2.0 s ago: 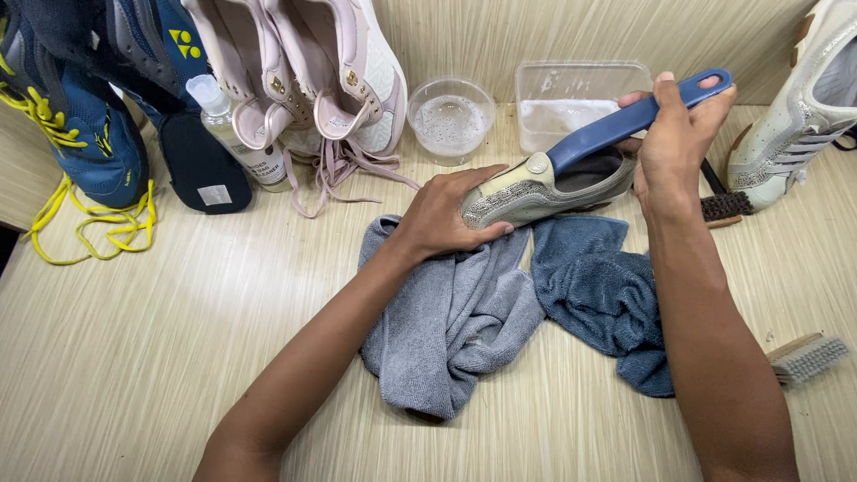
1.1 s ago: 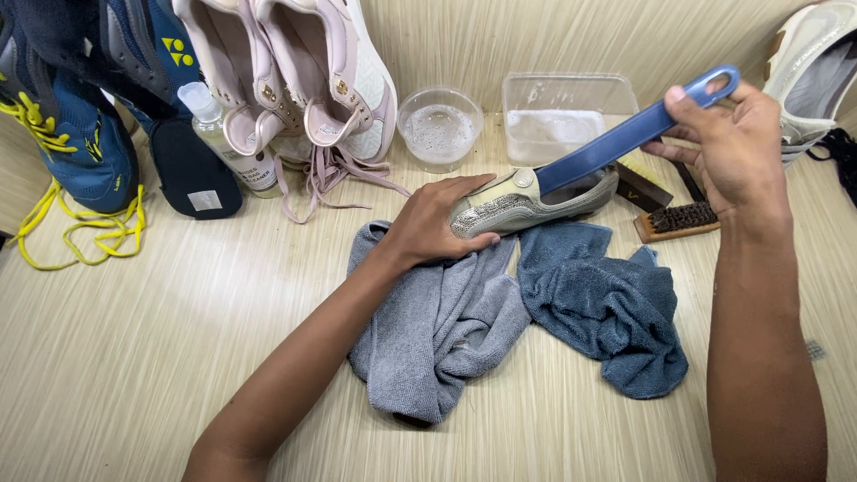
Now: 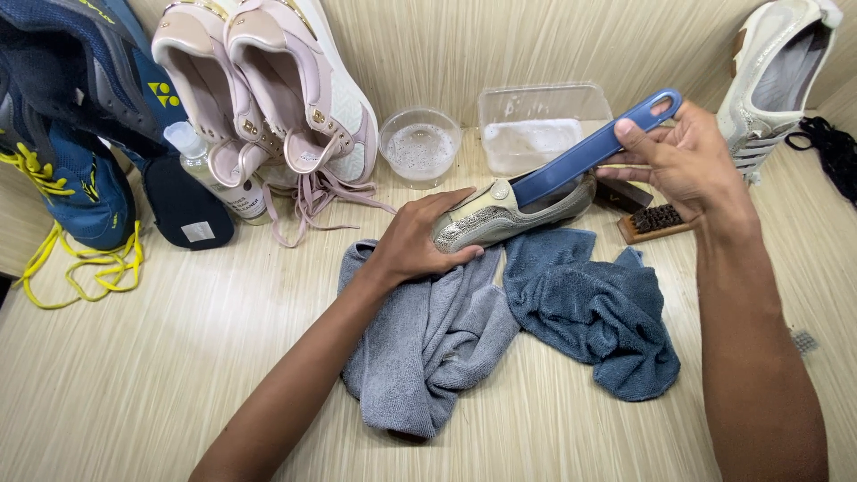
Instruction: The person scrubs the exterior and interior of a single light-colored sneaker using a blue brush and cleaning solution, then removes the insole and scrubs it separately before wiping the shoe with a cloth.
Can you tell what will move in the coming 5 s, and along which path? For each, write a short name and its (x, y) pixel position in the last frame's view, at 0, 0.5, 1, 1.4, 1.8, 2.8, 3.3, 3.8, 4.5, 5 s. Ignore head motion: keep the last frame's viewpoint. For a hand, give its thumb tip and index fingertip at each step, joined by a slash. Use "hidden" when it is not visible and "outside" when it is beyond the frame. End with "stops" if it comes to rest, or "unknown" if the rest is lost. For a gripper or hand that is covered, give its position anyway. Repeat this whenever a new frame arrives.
blue long-handled brush: (573, 162) (632, 128) (720, 98) (660, 90) (656, 90) (621, 140) (577, 159) (620, 145) (562, 160) (584, 160)
right hand: (618, 127)/(639, 120) (702, 84)/(736, 82) outside (740, 68)/(755, 74) (743, 81)/(761, 83) (681, 99)/(703, 108) (624, 126)/(645, 124) (686, 103)/(718, 109) (595, 128)/(605, 135) (603, 129)/(657, 122)

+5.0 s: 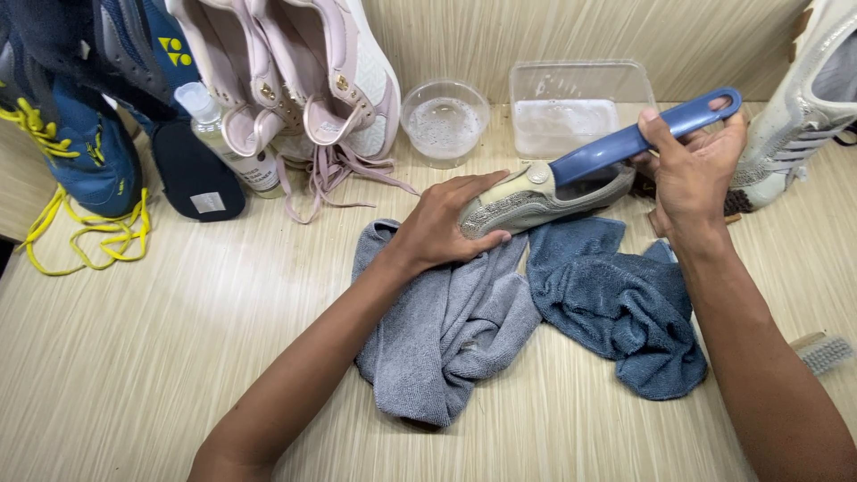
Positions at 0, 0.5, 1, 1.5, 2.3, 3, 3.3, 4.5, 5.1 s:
blue long-handled brush: (621, 145) (661, 135) (629, 140) (639, 151) (643, 140) (651, 128) (631, 142) (626, 148) (616, 156)
left hand: (509, 240)/(510, 170) (510, 243)/(512, 168) (507, 245)/(508, 168) (509, 245)/(526, 178) (511, 248)/(511, 181) (512, 248)/(496, 203) (511, 248)/(490, 206) (512, 245)/(511, 202) (509, 241)/(532, 192)
right hand: (647, 112)/(708, 106) (709, 94)/(767, 83) (659, 104)/(705, 90) (681, 114)/(723, 103) (678, 106)/(728, 97) (691, 90)/(732, 78) (669, 109)/(703, 102) (660, 119)/(697, 111) (648, 129)/(674, 129)

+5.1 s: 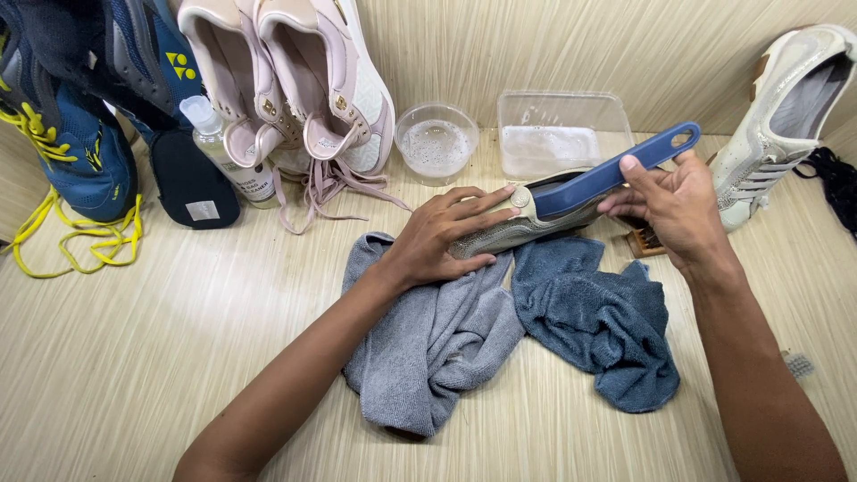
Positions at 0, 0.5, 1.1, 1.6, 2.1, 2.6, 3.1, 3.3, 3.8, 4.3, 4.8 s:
blue long-handled brush: (595, 182) (646, 152) (640, 146) (628, 156) (707, 92) (633, 125) (642, 118) (673, 106) (679, 133) (600, 179) (636, 153)
right hand: (624, 160)/(646, 161) (702, 126)/(740, 110) (692, 121)/(717, 117) (660, 138)/(689, 138) (826, 77)/(802, 73) (692, 125)/(700, 137) (698, 118)/(725, 111) (724, 101)/(761, 99) (747, 98)/(770, 93) (633, 172)/(653, 161) (693, 130)/(715, 137)

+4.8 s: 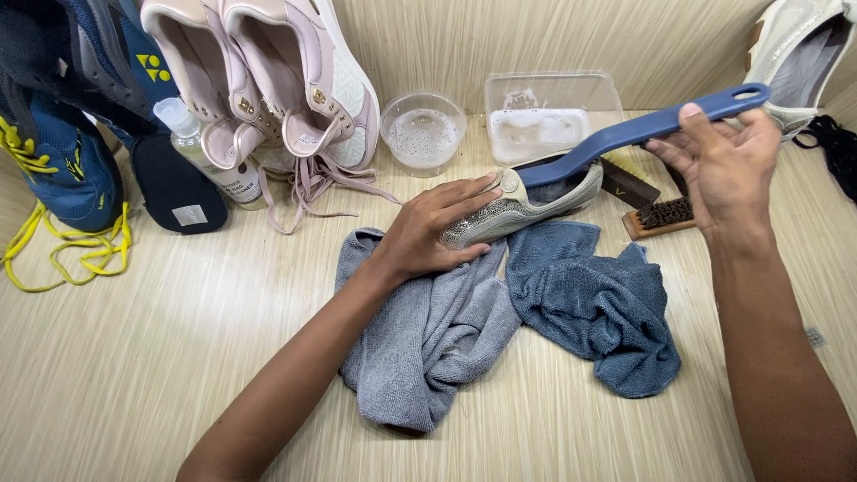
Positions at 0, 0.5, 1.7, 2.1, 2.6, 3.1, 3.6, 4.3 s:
blue long-handled brush: (627, 133) (589, 152) (618, 130) (578, 168) (619, 123) (585, 146) (609, 125) (559, 127)
cream and silver sneaker: (517, 204) (518, 199) (518, 203) (516, 202) (519, 200) (516, 196) (507, 195) (502, 188)
left hand: (489, 248)/(500, 192) (491, 242)/(502, 187) (488, 249)/(497, 191) (487, 256)/(494, 179) (488, 252)/(473, 173) (493, 237)/(479, 179) (474, 216)/(461, 217) (468, 209)/(470, 203)
right hand: (684, 106)/(707, 111) (634, 134)/(643, 117) (668, 99)/(686, 110) (603, 157)/(605, 155) (660, 96)/(675, 105) (613, 127)/(621, 136) (641, 105)/(654, 106) (591, 237)/(608, 251)

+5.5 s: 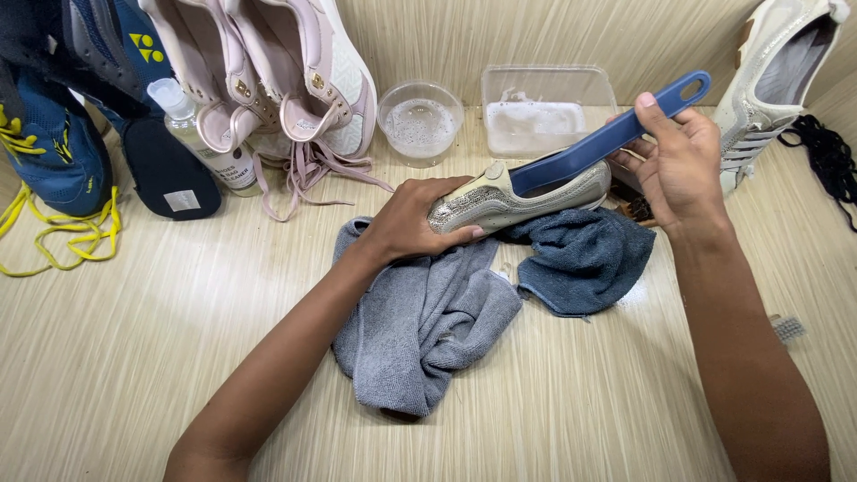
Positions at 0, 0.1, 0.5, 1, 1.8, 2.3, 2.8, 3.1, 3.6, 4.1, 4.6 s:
blue long-handled brush: (589, 149) (630, 130) (610, 136) (614, 127) (594, 147) (636, 126) (595, 150) (598, 148) (658, 160) (649, 175) (619, 183)
cream and silver sneaker: (517, 198) (518, 199) (520, 199) (518, 199) (514, 203) (519, 202) (517, 201) (519, 202) (529, 211) (522, 216) (526, 209)
left hand: (481, 234)/(481, 182) (481, 247)/(477, 177) (478, 253)/(476, 178) (482, 261)/(477, 176) (483, 229)/(478, 204) (480, 234)/(483, 225) (491, 241)/(490, 169) (491, 241)/(504, 180) (471, 244)/(497, 205) (490, 243)/(493, 174) (495, 234)/(495, 172)
right hand: (641, 98)/(646, 112) (698, 78)/(702, 99) (646, 96)/(650, 112) (649, 87)/(660, 118) (622, 123)/(634, 141) (689, 92)/(700, 119) (622, 129)/(632, 146) (620, 131)/(627, 137) (749, 124)/(706, 125) (628, 145)/(669, 135) (604, 182)/(600, 171)

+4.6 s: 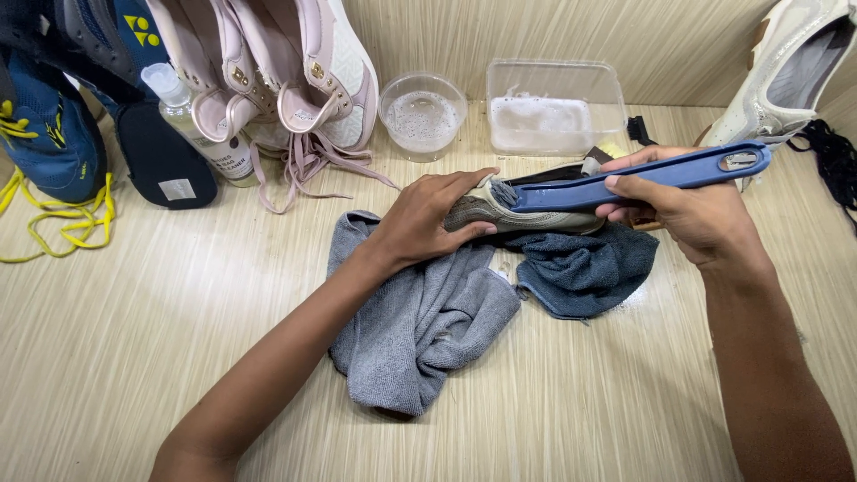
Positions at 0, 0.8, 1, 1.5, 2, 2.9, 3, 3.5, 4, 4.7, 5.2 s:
blue long-handled brush: (624, 182) (622, 135) (609, 132) (596, 139) (625, 136) (659, 121) (685, 82) (555, 51) (491, 58) (693, 80) (620, 155)
cream and silver sneaker: (528, 208) (498, 193) (499, 194) (493, 193) (494, 193) (495, 195) (497, 189) (495, 191) (490, 191) stops
left hand: (495, 232)/(497, 169) (512, 217)/(492, 167) (511, 216)/(489, 165) stops
right hand: (608, 181)/(605, 170) (629, 102)/(646, 129) (614, 101)/(625, 128) (590, 108)/(609, 141) (645, 98)/(656, 112) (689, 78)/(698, 107) (766, 27)/(773, 52) (543, 36)/(567, 33) (475, 52)/(491, 44) (793, 25)/(761, 28) (631, 122)/(653, 135)

